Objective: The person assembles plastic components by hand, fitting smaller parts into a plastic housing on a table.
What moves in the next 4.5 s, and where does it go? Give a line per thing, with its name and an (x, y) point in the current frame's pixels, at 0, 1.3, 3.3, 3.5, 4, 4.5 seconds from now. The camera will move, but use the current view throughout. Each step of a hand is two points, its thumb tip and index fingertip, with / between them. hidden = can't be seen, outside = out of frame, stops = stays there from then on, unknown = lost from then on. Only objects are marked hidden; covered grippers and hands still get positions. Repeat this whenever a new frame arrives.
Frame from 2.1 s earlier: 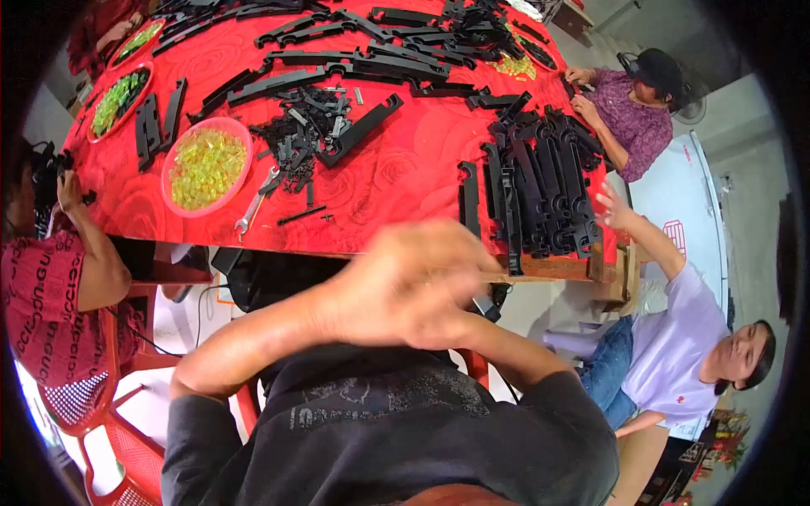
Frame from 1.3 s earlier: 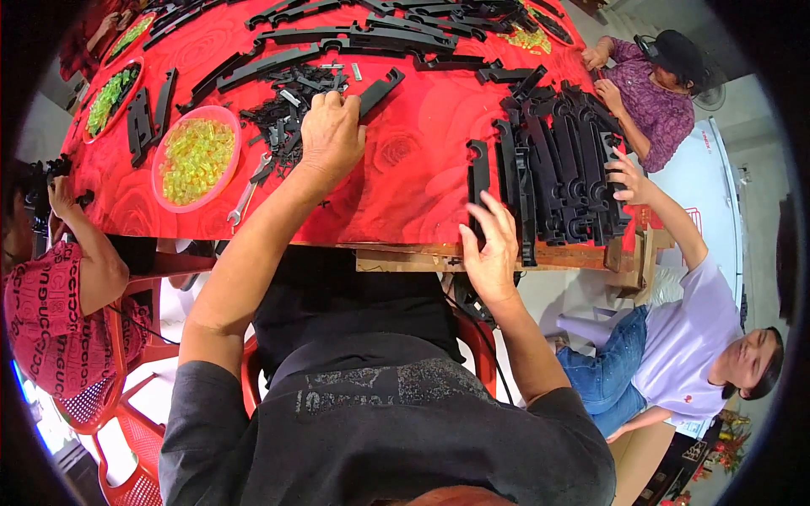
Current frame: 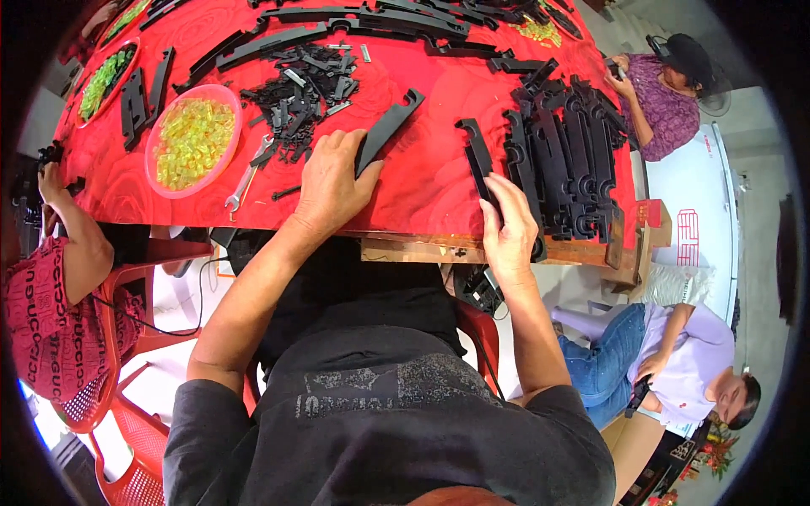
long black plastic housing: (377, 139) (396, 159) (456, 197) (453, 203) (452, 210) (447, 218)
left hand: (372, 163)/(361, 132) (384, 200)/(384, 183) (454, 223)/(458, 248) (457, 228)/(456, 258) (457, 226)/(451, 274) (458, 225)/(439, 287)
right hand: (486, 201)/(491, 180) (439, 150)/(420, 146) (521, 167)/(478, 159) (518, 176)/(475, 167) (517, 186)/(473, 173) (511, 192)/(467, 179)

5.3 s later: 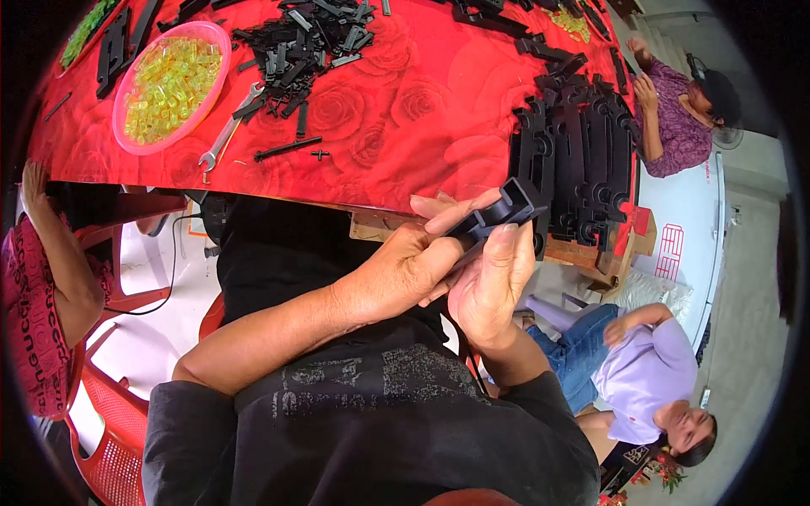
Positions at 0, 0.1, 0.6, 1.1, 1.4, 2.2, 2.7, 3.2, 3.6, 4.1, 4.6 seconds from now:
long black plastic housing: (473, 231) (470, 233) (465, 230) (454, 191) (431, 193) (449, 170) (471, 194) (466, 206) (473, 217) (480, 230) (476, 234)
left hand: (455, 244)/(483, 199) (453, 245)/(482, 201) (462, 214)/(454, 264) (409, 184)/(401, 171) (402, 139)/(401, 118) (450, 195)/(440, 187) (453, 221)/(444, 228) (452, 226)/(447, 230) (455, 238)/(445, 244) (454, 249)/(447, 251) (458, 254)/(439, 250)
right hand: (513, 224)/(473, 191) (509, 227)/(472, 192) (538, 190)/(494, 171) (546, 204)/(533, 164) (548, 201)/(476, 194) (496, 194)/(479, 163) (538, 151)/(511, 116) (533, 163)/(502, 128) (537, 174)/(511, 149) (546, 162)/(535, 157) (541, 164)/(531, 160)

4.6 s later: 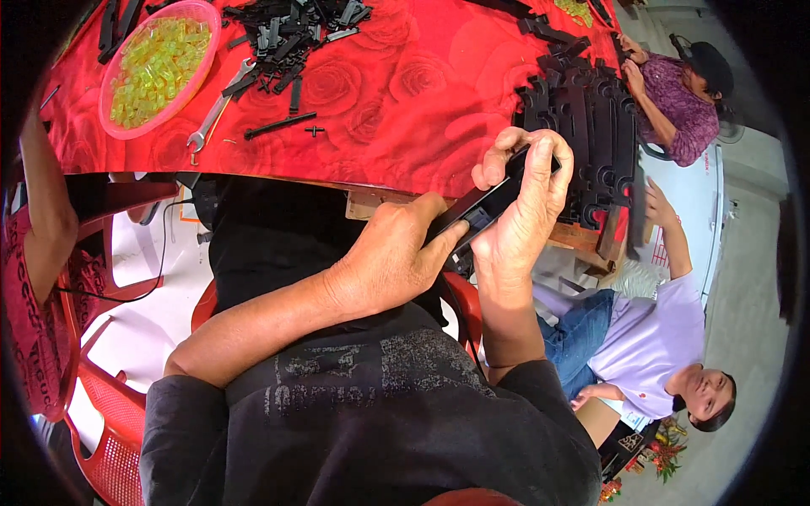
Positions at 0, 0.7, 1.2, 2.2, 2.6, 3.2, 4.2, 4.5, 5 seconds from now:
long black plastic housing: (478, 213) (482, 216) (483, 220) (473, 223) (467, 221) (487, 216) (465, 181) (434, 162) (468, 162)
left hand: (460, 234)/(439, 230) (467, 232)/(439, 226) (460, 233)/(452, 227) (451, 238)/(452, 242) (450, 235)/(452, 245) (464, 238)/(461, 233) (460, 202)/(448, 214) (439, 167)/(423, 175) (283, 132)/(282, 118)
right hand: (548, 141)/(537, 136) (553, 153)/(538, 149) (542, 168)/(533, 162) (510, 183)/(509, 173) (502, 175)/(501, 170) (576, 153)/(547, 143) (543, 154)/(500, 120) (448, 166)/(422, 153) (493, 153)/(456, 140)

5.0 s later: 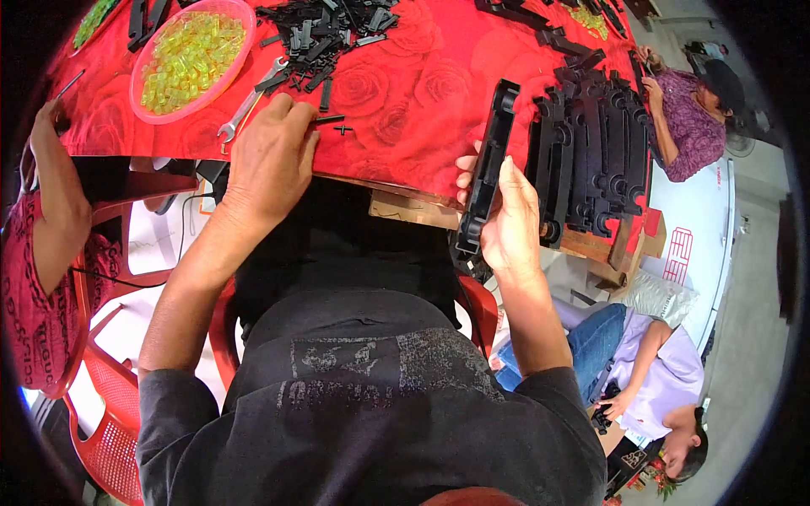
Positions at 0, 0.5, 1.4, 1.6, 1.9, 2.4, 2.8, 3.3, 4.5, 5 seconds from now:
long black plastic housing: (487, 167) (491, 175) (448, 168) (449, 167) (455, 166) (454, 169) (453, 171) (453, 172) (456, 176) (458, 178)
left hand: (312, 130)/(312, 116) (317, 128)/(307, 119) (422, 160)/(414, 150) (410, 172)/(412, 147) (422, 157)/(417, 146) (421, 159)/(414, 146) (416, 160)/(417, 145) (427, 162)/(418, 148) (427, 163)/(420, 149) (419, 168)/(423, 155)
right hand: (511, 159)/(476, 146) (505, 171)/(476, 171) (477, 178)/(470, 168) (473, 174)/(469, 163) (471, 176)/(481, 161) (466, 189)/(472, 179) (464, 191)/(467, 175) stops

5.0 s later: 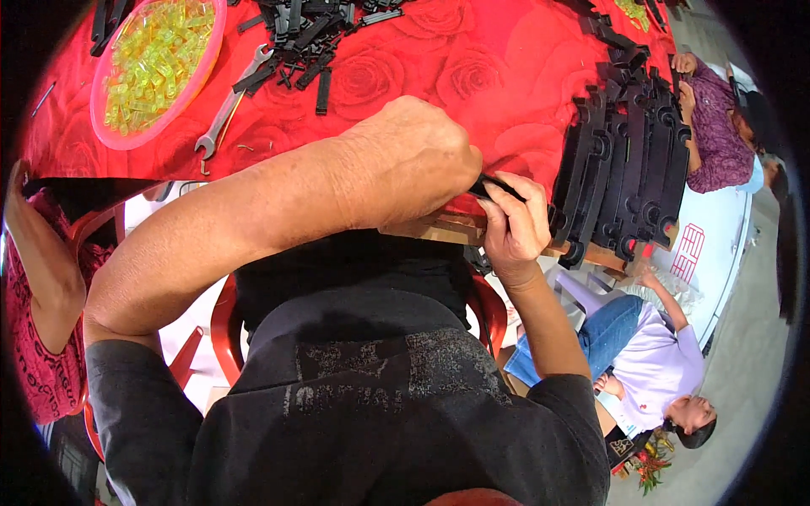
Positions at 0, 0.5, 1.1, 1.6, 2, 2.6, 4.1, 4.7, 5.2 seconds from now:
long black plastic housing: (482, 185) (482, 188) (480, 185) (477, 166) (477, 179) (475, 183) (471, 196) (479, 190) (508, 187)
thin black rod tool: hidden hidden hidden hidden hidden hidden hidden (475, 183) (477, 211)
left hand: (440, 180)/(445, 165) (441, 201)/(447, 166) (442, 188)/(448, 166) (453, 170)/(436, 162) (437, 172)/(418, 162) (422, 192)/(411, 179) (422, 165)/(414, 152) (460, 183)/(461, 167) (458, 221)/(444, 212)
right hand: (483, 197)/(492, 185) (480, 197)/(490, 186) (481, 195)/(490, 184) (487, 189)/(493, 177) (496, 199)/(533, 157) (501, 208)/(523, 188) (489, 222)/(483, 186) (484, 221)/(488, 173) (488, 217)/(503, 175)

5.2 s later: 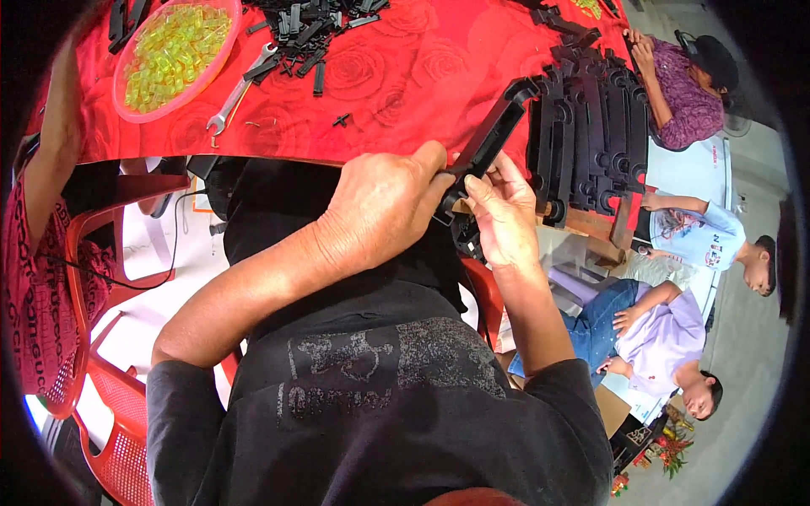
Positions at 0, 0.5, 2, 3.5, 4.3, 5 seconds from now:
right hand: (467, 180)/(476, 144) (466, 186)/(489, 141) (509, 155)/(489, 148) (478, 167)/(490, 134) (484, 159)/(490, 137) (483, 162)/(488, 141)

